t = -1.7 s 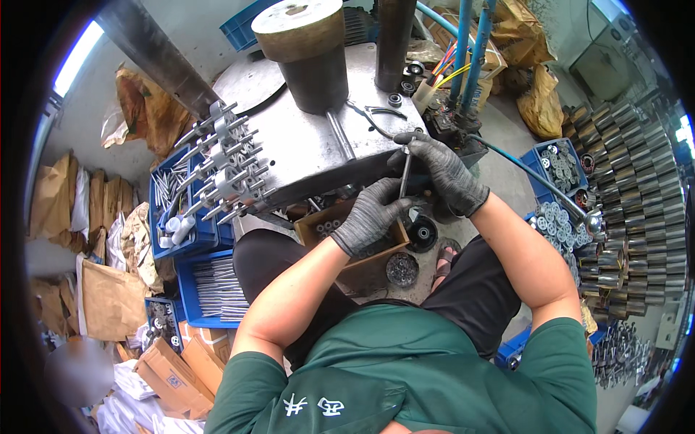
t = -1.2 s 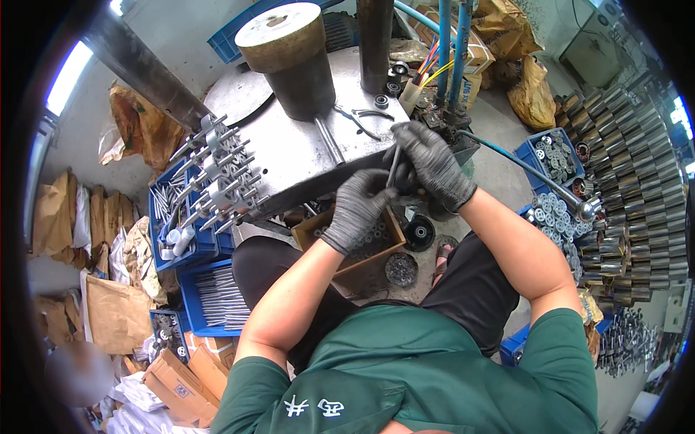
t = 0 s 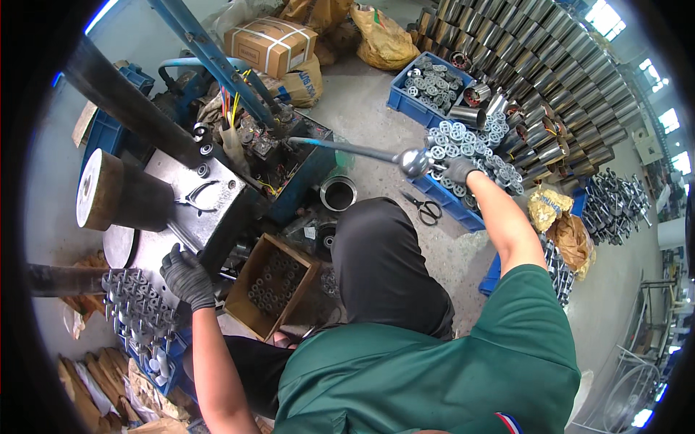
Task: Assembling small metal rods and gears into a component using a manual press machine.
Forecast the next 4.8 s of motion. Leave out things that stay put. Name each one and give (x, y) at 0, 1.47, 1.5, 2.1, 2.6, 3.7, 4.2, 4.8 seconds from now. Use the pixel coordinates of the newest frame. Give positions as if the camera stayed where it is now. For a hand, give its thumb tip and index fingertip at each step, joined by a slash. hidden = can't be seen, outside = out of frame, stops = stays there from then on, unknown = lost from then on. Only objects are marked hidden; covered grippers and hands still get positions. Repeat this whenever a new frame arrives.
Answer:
steel shaft: (438, 166) hidden hidden hidden (257, 253) (238, 245) (242, 238) (238, 242)
round slotted metal gear: hidden (434, 161) (434, 161) (287, 220) (210, 241) (182, 202) (87, 175) (87, 184)
left hand: (184, 253)/(176, 246) (182, 254)/(176, 247) (183, 252)/(177, 246) (248, 255)/(244, 244) (280, 256)/(278, 242) (248, 246)/(248, 239) (242, 236)/(243, 231) (240, 239)/(241, 235)
right hand: (442, 173)/(445, 167) (431, 156)/(441, 153) (431, 156)/(442, 153) (300, 239)/(283, 211) (221, 259)/(210, 224) (200, 208)/(186, 176) (92, 179)/(95, 150) (138, 149)/(135, 148)

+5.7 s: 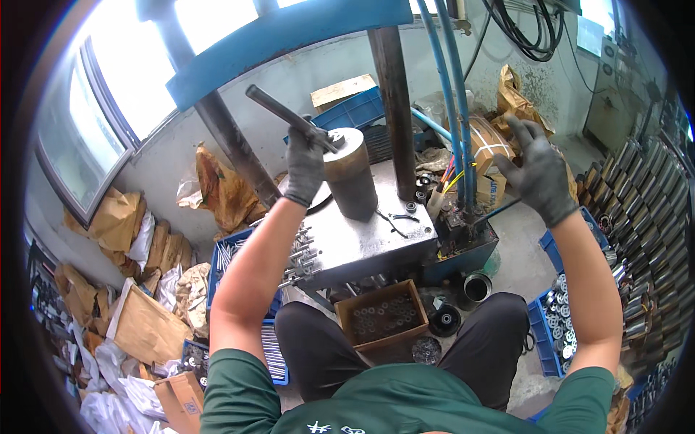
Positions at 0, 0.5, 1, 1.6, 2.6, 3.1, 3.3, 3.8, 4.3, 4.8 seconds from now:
steel shaft: (328, 145) (329, 129) (331, 129) hidden hidden hidden hidden hidden hidden hidden
steel pressing tube: (280, 111) (296, 80) (309, 71) (314, 74) (315, 82) (315, 83) (315, 83) (322, 88) (322, 92) (323, 95)
blue press lever with ball knob: (500, 209) (501, 201) (505, 237) (504, 263) (504, 261) (503, 258) (503, 228) (506, 238) (505, 257) (505, 262)
left hand: (319, 132)/(311, 121) (323, 107)/(316, 103) (332, 109)/(324, 101) (337, 115)/(314, 92) (336, 116)/(313, 92) (335, 118)/(319, 96) (334, 118)/(321, 96) (340, 117)/(324, 96) (338, 118)/(325, 99) (331, 110)/(326, 104)
right hand: (502, 155)/(508, 127) (500, 145)/(504, 137) (523, 254)/(523, 233) (517, 313)/(522, 308) (519, 306)/(522, 301) (521, 302)/(522, 292) (531, 204)/(527, 191) (535, 245)/(532, 240) (522, 302)/(525, 296) (520, 316)/(522, 311)

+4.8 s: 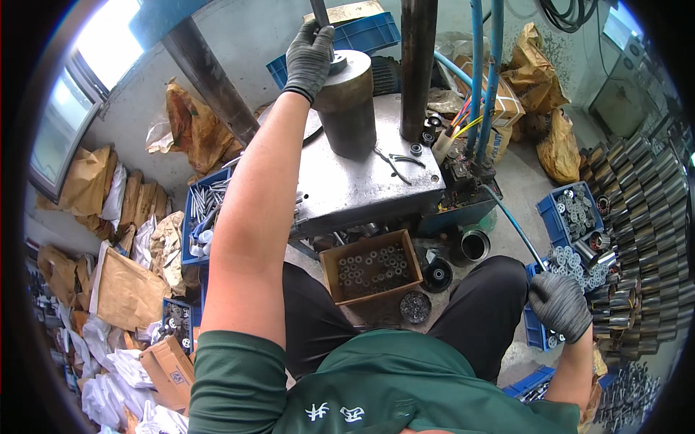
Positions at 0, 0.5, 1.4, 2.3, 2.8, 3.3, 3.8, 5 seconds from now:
steel shaft: hidden (331, 54) hidden hidden (380, 224) (353, 232) (263, 131) (285, 114)
small ring bearing: hidden hidden hidden hidden (378, 213) (305, 170) (247, 138) hidden
round slotted metal gear: (337, 64) (337, 64) (337, 64) (386, 180) (384, 237) (360, 234) (272, 128) (313, 105)
steel pressing tube: (320, 13) (320, 14) (316, 11) (351, 123) (368, 181) (369, 175) stops
blue press lever with ball knob: (518, 229) (522, 228) (535, 194) (525, 158) (535, 170) (527, 203) (530, 200) (530, 211)
left hand: (331, 28)/(325, 22) (330, 32)/(332, 33) (328, 33)/(332, 33) (378, 159)/(389, 156) (374, 201)/(385, 213) (355, 226)/(357, 218) (241, 137)/(244, 138) (246, 311)/(245, 310)
right hand: (532, 294)/(534, 289) (540, 283)/(537, 273) (584, 172)/(583, 159) (550, 87)/(553, 86) (562, 113)/(565, 111) (566, 207)/(569, 199) (561, 198)/(563, 190) (474, 242)/(473, 235)

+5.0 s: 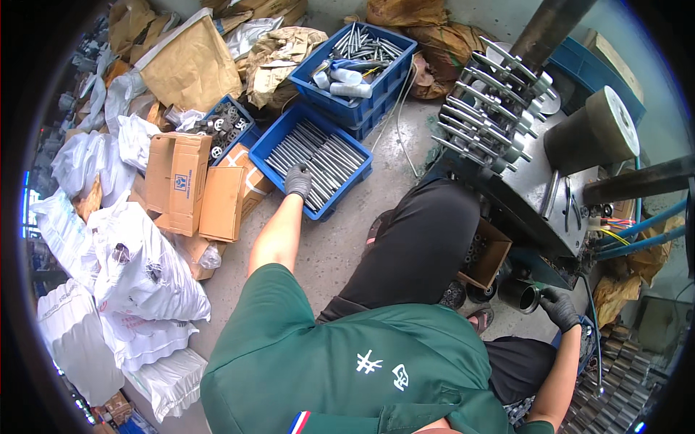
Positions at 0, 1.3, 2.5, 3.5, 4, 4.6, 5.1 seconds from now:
steel shaft: hidden (328, 109) (575, 197) (568, 202) (554, 196) (556, 222) (558, 251)
left hand: (306, 169)/(304, 167) (331, 124)/(347, 121) (561, 228)/(565, 221) (554, 232)/(558, 223) (549, 221)/(554, 210) (546, 246)/(552, 236) (540, 266)/(545, 260)
right hand: (540, 300)/(542, 294) (492, 283)/(491, 274) (432, 259)/(433, 246) (444, 243)/(449, 228) (493, 270)/(493, 265) (567, 235)/(574, 226) (580, 241)/(584, 221)

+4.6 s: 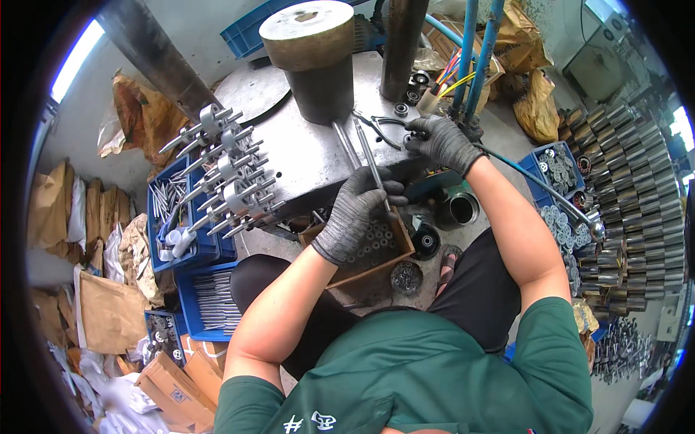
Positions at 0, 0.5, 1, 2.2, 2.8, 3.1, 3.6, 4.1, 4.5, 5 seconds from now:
steel shaft: (371, 164) (406, 177) (400, 182) hidden (398, 134) (387, 119) (532, 220) hidden hidden hidden
small ring bearing: (416, 136) (407, 135) (402, 145) hidden hidden hidden hidden hidden hidden hidden
left hand: (384, 192)/(386, 174) (406, 208)/(409, 194) (401, 210)/(407, 193) (378, 214)/(373, 193) (325, 157)/(314, 146) (318, 148)/(311, 141) (325, 148)/(320, 137) (306, 151)/(296, 146) (301, 155)/(292, 149) (297, 155)/(288, 147)
right hand: (412, 146)/(410, 131) (413, 145)/(400, 123) (408, 140)/(396, 139) (381, 173)/(380, 166) (401, 117)/(393, 104) (374, 121)/(373, 121) (534, 229)/(536, 225) (566, 231)/(565, 222) (560, 219)/(559, 220) (550, 214)/(553, 212)

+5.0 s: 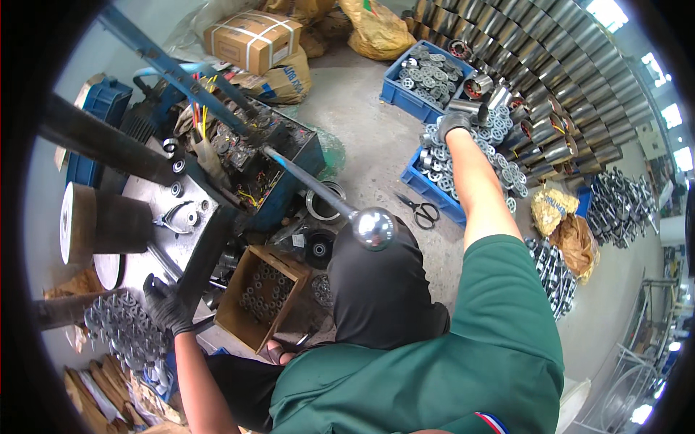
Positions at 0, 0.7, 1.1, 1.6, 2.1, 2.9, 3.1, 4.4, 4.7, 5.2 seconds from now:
small ring bearing: hidden hidden hidden hidden (221, 280) (198, 259) stops
round slotted metal gear: hidden (453, 131) (422, 153) (252, 234) (170, 277) (144, 234) (83, 251) (64, 224) (64, 224) (63, 214)
left hand: (156, 279)/(150, 275) (153, 279)/(148, 275) (160, 273)/(156, 269) (226, 292)/(225, 282) (256, 280)/(254, 265) (211, 270)/(217, 259) (211, 267)/(216, 258) (208, 260)/(212, 256) (203, 259)/(212, 252) (200, 270)/(202, 266)
right hand: (444, 127)/(449, 122) (446, 129)/(457, 126) (413, 161)/(425, 147) (270, 253)/(248, 218) (183, 291)/(172, 261) (156, 238)/(151, 215) (96, 246)/(86, 230) (188, 218)/(161, 204) (86, 231)/(77, 209) (68, 221)/(62, 188)

